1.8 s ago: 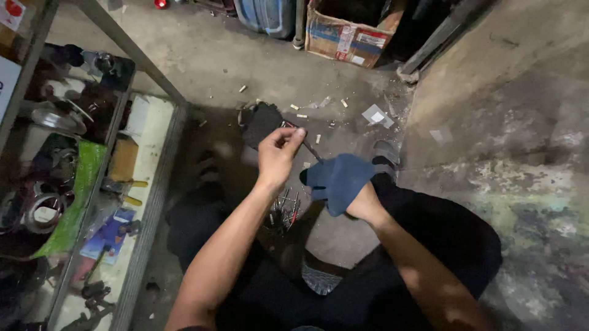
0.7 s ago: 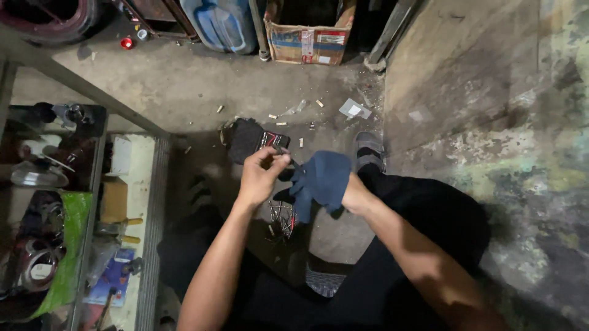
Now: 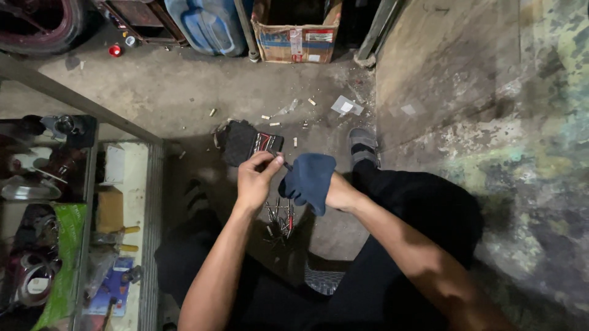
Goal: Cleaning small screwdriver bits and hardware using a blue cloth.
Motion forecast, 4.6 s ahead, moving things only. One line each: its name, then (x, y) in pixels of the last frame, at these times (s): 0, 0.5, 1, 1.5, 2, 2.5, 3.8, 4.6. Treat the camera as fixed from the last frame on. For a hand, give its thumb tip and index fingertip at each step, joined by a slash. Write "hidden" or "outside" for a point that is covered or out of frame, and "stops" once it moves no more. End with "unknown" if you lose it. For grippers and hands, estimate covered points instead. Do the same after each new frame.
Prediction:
left hand: (281, 161)/(281, 162) (265, 155)/(269, 155) (280, 162)/(284, 159) (271, 157)/(274, 152) (280, 163)/(286, 156) (287, 169)/(289, 163) (272, 156)/(282, 159) (282, 163)/(291, 165)
right hand: (298, 176)/(293, 178) (296, 175)/(295, 188) (296, 181)/(294, 182) (297, 180)/(293, 184) (301, 177)/(295, 177) (302, 176)/(301, 177) (304, 187)/(306, 178) (303, 184)/(305, 179)

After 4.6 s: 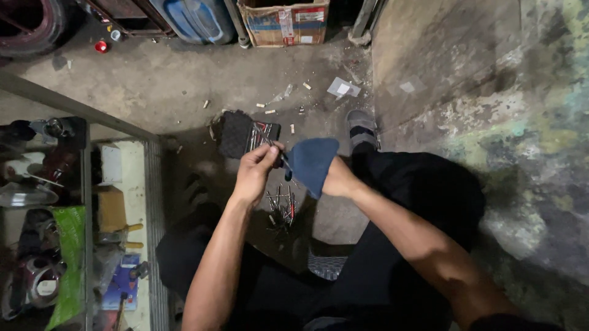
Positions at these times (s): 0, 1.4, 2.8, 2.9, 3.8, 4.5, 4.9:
blue cloth glove: (311, 163) (329, 152) (341, 138) (341, 137) (317, 154) (312, 161) (317, 158)
long metal drill bit: (273, 146) (316, 139) (315, 153) (310, 152) (273, 140) (268, 139) (268, 139)
left hand: (275, 150)/(284, 151) (311, 165)/(307, 164) (301, 157)/(297, 180) (296, 152)/(300, 177) (266, 136)/(275, 136) (260, 137)/(270, 136) (258, 137)/(268, 130)
right hand: (298, 171)/(300, 165) (324, 144)/(319, 139) (347, 112)/(329, 118) (338, 117)/(328, 117) (311, 138)/(308, 143) (306, 150)/(303, 151) (306, 139)/(304, 144)

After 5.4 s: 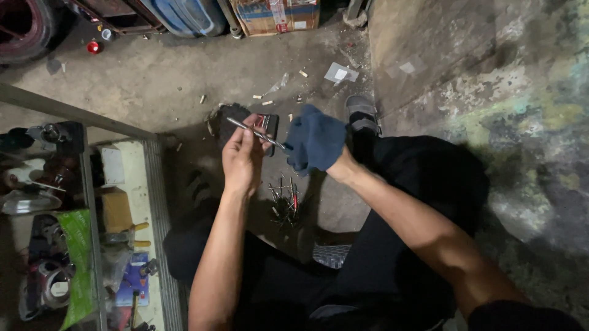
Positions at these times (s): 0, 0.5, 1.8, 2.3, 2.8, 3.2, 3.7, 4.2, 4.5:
blue cloth glove: (316, 139) (308, 153) (306, 164) (305, 160) (308, 167) (318, 141) (324, 129) (317, 137) (302, 156)
long metal drill bit: (257, 133) (261, 133) (276, 142) (279, 147) (288, 161) (298, 136) (301, 137) (269, 136) (260, 139)
left hand: (247, 130)/(255, 118) (257, 133)/(258, 117) (274, 141)/(274, 132) (274, 139)/(275, 129) (289, 146)/(288, 128) (297, 152)/(290, 146) (292, 152)/(299, 152) (262, 140)/(265, 136) (247, 133)/(257, 133)
right hand: (300, 125)/(297, 126) (293, 157)/(298, 155) (298, 163)/(296, 157) (292, 161)/(294, 166) (300, 157)/(295, 149) (305, 136)/(299, 126) (316, 113)/(301, 122) (295, 136)/(292, 141) (293, 150)/(287, 148)

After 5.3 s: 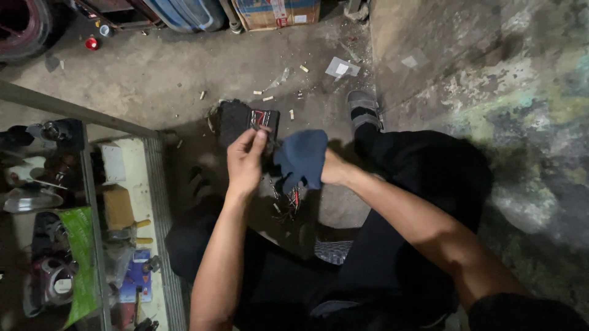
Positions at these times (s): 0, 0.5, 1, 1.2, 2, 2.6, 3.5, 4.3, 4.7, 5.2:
blue cloth glove: (302, 158) (305, 151) (310, 149) (314, 146) (304, 159) (304, 152) (306, 150) (318, 131) (321, 130) (328, 119)
long metal drill bit: (269, 141) (268, 130) (263, 132) (279, 144) (271, 142) (273, 139) (279, 132) (301, 127) (305, 131) (298, 136)
left hand: (263, 133)/(270, 133) (275, 138)/(276, 132) (268, 134)/(274, 132) (272, 138)/(278, 139) (262, 130)/(264, 124) (264, 132)/(260, 126) (278, 137)/(274, 130) (298, 148)/(290, 144) (301, 153)/(298, 148) (291, 149)/(291, 144)
right hand: (292, 158)/(287, 146) (287, 153)/(288, 153) (295, 158)/(297, 150) (298, 155)/(297, 146) (288, 167)/(296, 166) (292, 157)/(291, 153) (298, 146)/(294, 140) (310, 126)/(308, 121) (319, 117)/(306, 115) (318, 116)/(316, 115)

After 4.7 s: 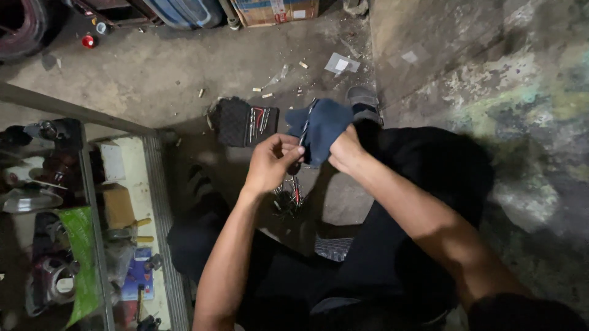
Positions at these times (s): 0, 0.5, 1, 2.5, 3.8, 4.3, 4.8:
blue cloth glove: (321, 126) (328, 115) (309, 136) (299, 166) (303, 161) (301, 163) (306, 170)
long metal drill bit: (306, 128) (298, 132) (258, 128) (256, 136) (277, 136) (276, 143) (287, 139)
left hand: (301, 150)/(298, 144) (291, 145)/(291, 141) (246, 125)/(250, 122) (245, 124)/(255, 119) (278, 135)/(277, 131) (279, 138)/(275, 129) (286, 141)/(289, 126)
right hand: (319, 113)/(306, 111) (318, 112)/(316, 111) (296, 138)/(293, 128) (295, 165)/(287, 156) (299, 161)/(296, 156) (296, 176)/(300, 171) (300, 163)/(295, 154)

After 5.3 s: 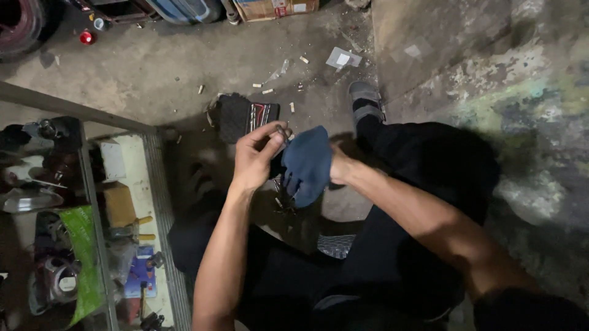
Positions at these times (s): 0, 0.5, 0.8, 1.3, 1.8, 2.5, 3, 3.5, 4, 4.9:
blue cloth glove: (306, 165) (306, 167) (310, 139) (316, 137) (324, 117) (303, 144) (304, 134) (303, 140) (303, 141) (308, 142)
long metal drill bit: (284, 136) (288, 139) (292, 133) (300, 126) (275, 133) (260, 130) (268, 132) (269, 133) (262, 131) (264, 128)
left hand: (282, 136)/(285, 125) (283, 137)/(286, 125) (288, 138)/(282, 129) (296, 144)/(293, 138) (272, 138)/(272, 130) (264, 129)/(263, 140) (279, 133)/(274, 137) (281, 135)/(276, 135) (276, 133)/(272, 129) (268, 130)/(271, 133)
right hand: (298, 150)/(294, 152) (294, 150)/(292, 153) (300, 141)/(297, 136) (302, 135)/(300, 134) (324, 110)/(316, 117) (293, 146)/(288, 140) (296, 146)/(294, 128) (292, 147)/(288, 138) (295, 146)/(288, 134) (300, 153)/(295, 143)

